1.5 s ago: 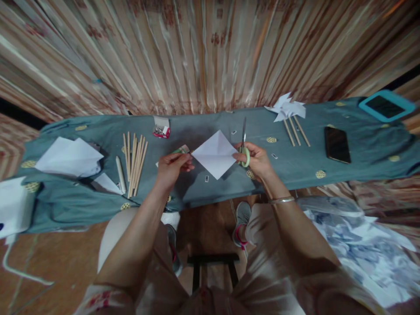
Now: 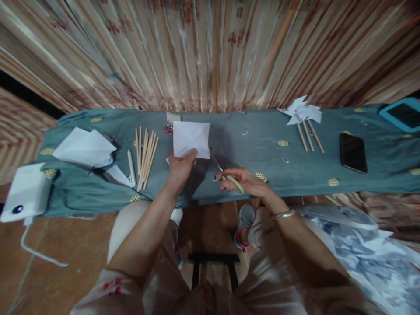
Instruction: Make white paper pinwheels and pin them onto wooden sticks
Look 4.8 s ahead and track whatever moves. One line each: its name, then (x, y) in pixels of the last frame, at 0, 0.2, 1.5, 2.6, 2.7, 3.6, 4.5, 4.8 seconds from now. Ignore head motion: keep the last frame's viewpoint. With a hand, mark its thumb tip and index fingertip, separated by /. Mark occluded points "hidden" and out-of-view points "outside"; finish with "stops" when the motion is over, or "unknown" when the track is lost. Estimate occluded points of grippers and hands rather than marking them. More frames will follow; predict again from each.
white paper square: (192, 140) (195, 142) (199, 144) (202, 146) (204, 147) (204, 147) (204, 148) (198, 141)
left hand: (197, 150)/(192, 157) (200, 152)/(196, 159) (204, 155)/(199, 158) (206, 157)/(202, 162) (207, 157)/(203, 163) (208, 159)/(203, 165) (207, 158)/(203, 164) (201, 153)/(198, 157)

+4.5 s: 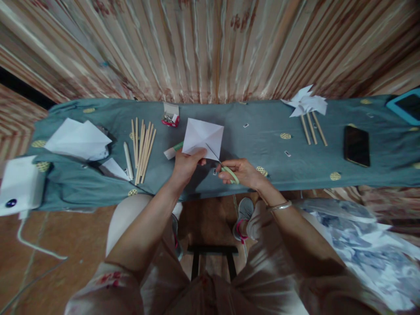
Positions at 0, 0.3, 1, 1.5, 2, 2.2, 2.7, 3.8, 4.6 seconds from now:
white paper square: (203, 140) (197, 133) (220, 152) (225, 150) (216, 142) (212, 142) (206, 138) (207, 137) (198, 133)
green-handled scissors: (222, 165) (226, 168) (248, 142) (251, 138) (243, 136) (239, 138) (231, 149) (232, 148) (216, 170)
left hand: (206, 151)/(202, 157) (200, 146)/(196, 150) (214, 161)/(214, 157) (218, 153)/(218, 158) (222, 154)/(219, 157) (216, 150)/(211, 152) (207, 146)/(204, 146) (206, 149)/(203, 149) (202, 143)/(197, 145)
right hand: (216, 177)/(218, 174) (221, 182)/(221, 177) (235, 148)/(237, 145) (235, 142)/(243, 138) (229, 138)/(235, 137) (223, 141)/(231, 138) (219, 152)/(223, 150) (223, 150)/(224, 153) (211, 174)/(210, 178)

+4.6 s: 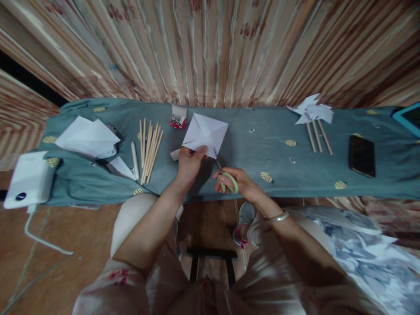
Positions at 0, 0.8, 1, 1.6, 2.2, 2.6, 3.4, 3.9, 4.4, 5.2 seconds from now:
white paper square: (205, 136) (207, 136) (207, 136) (206, 136) (210, 137) (211, 138) (210, 139) (204, 136) (208, 138) (226, 160)
green-handled scissors: (222, 173) (223, 173) (223, 173) (223, 172) (224, 171) (223, 170) (223, 170) (226, 173) (244, 164) (252, 147)
left hand: (209, 146)/(204, 148) (209, 148)/(205, 150) (209, 148)/(206, 150) (209, 148)/(205, 149) (212, 150)/(209, 151) (213, 151)/(209, 154) (213, 151)/(210, 152) (209, 147)/(204, 145) (206, 145)/(203, 143) (223, 163)/(221, 162)
right hand: (218, 177)/(216, 181) (217, 177)/(216, 180) (216, 179)/(216, 180) (214, 181)/(217, 179) (215, 181)/(217, 177) (215, 179)/(217, 176) (214, 178)/(216, 176) (218, 183)/(220, 182) (238, 169)/(236, 171) (234, 151)/(240, 145)

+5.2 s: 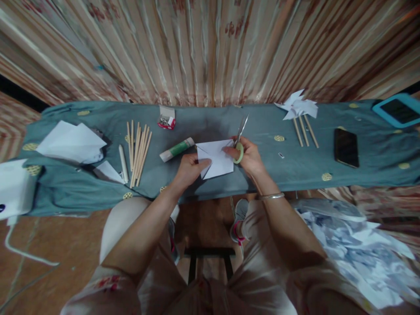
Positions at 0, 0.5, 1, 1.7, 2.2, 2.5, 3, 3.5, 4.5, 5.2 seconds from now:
white paper square: (215, 158) (221, 153) (229, 142) (200, 140) (190, 135) (194, 137) (195, 138) (195, 138) (194, 138) (198, 141)
green-handled scissors: (240, 144) (244, 139) (255, 133) (229, 143) (223, 169) (219, 169) stops
left hand: (212, 162)/(211, 162) (212, 163)/(211, 170) (208, 156)/(210, 160) (198, 146)/(196, 148) (189, 140)/(189, 143) (193, 142)/(193, 146) (194, 143)/(193, 147) (194, 143)/(193, 147) (193, 144)/(193, 146) (197, 147)/(196, 147)
right hand: (221, 149)/(228, 143) (228, 141)/(234, 139) (238, 136)/(245, 134) (220, 139)/(221, 143) (218, 179)/(217, 178) (214, 178)/(216, 178) (215, 177)/(216, 179) (214, 177)/(215, 178) stops

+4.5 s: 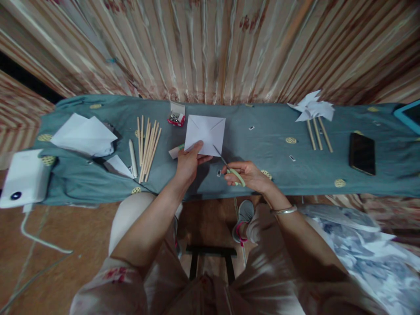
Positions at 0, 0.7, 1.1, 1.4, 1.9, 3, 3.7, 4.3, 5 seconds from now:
white paper square: (205, 136) (209, 139) (210, 140) (210, 140) (209, 140) (210, 141) (217, 150) (215, 157) (213, 164)
green-handled scissors: (228, 167) (229, 167) (228, 167) (228, 166) (228, 166) (228, 168) (254, 157) (243, 154) (253, 160)
left hand: (204, 142)/(203, 144) (207, 144)/(206, 145) (208, 145)/(208, 146) (208, 145)/(207, 145) (208, 145)/(208, 147) (209, 146)/(208, 147) (214, 155)/(217, 156) (217, 180)/(218, 182) (203, 177)/(208, 171)
right hand: (224, 178)/(224, 176) (223, 177)/(224, 175) (223, 177)/(224, 175) (223, 176)/(224, 175) (222, 176)/(224, 175) (222, 182)/(223, 178) (254, 166)/(259, 154) (242, 161)/(241, 159) (221, 158)/(218, 155)

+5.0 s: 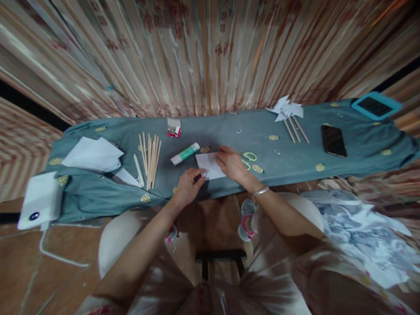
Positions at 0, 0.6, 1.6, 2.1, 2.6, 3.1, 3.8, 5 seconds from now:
green and white glue stick: (186, 153) (186, 153) (186, 153) (186, 153) (188, 155) (190, 155) (190, 155) (219, 141)
left hand: (204, 178)/(207, 173) (211, 188)/(215, 177) (210, 186)/(211, 181) (187, 161)/(183, 147) (180, 163)/(183, 155) (182, 163)/(185, 155) (183, 164)/(183, 156) (194, 162)/(196, 155)
right hand: (218, 160)/(215, 159) (212, 160)/(215, 150) (219, 149)/(218, 147) (221, 147)/(219, 146) (216, 146)/(214, 145) (208, 145)/(205, 145) (203, 145)/(200, 145) (215, 140)/(217, 148)

